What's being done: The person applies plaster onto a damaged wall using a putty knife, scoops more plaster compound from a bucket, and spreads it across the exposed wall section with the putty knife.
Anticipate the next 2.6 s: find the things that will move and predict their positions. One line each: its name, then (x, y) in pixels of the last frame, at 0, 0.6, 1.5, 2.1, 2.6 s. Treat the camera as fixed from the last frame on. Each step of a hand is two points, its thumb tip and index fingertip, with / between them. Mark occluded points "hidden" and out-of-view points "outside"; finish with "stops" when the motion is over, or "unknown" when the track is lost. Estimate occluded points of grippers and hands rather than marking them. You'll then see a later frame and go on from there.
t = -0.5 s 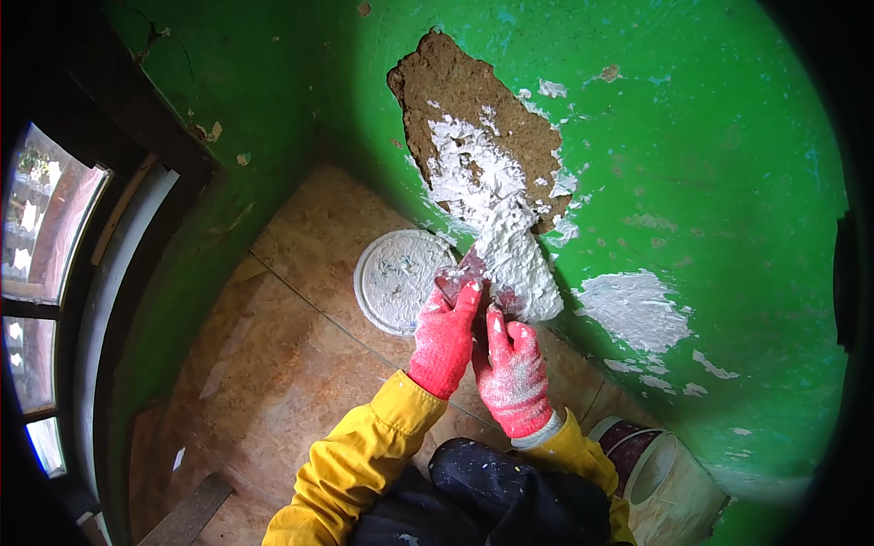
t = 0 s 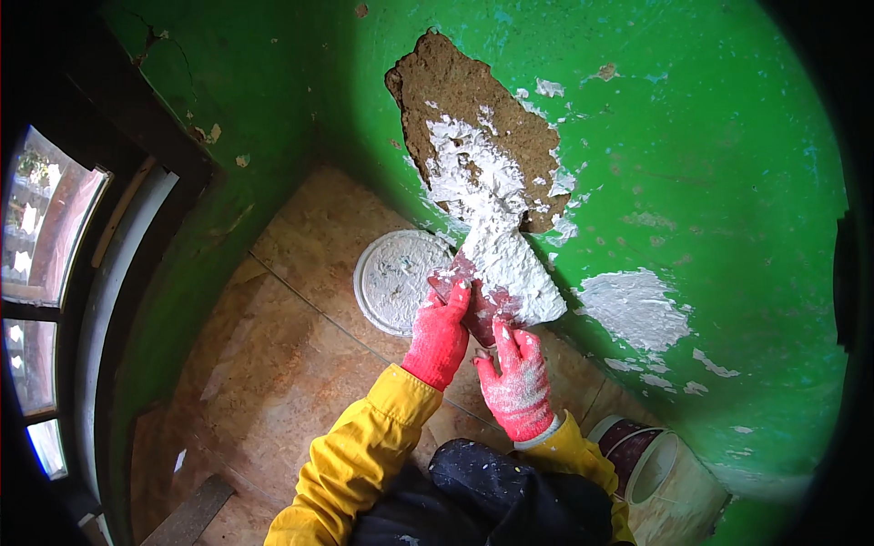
wide red plaster-covered putty knife: (501, 284) (495, 298) (379, 520) outside (460, 494)
left hand: (460, 286)/(466, 272) (454, 302)/(462, 287) outside/(332, 525) outside (427, 523)/(423, 500)
right hand: (483, 360)/(499, 322) (478, 384)/(488, 363) outside/(420, 541) outside (481, 535)/(478, 534)

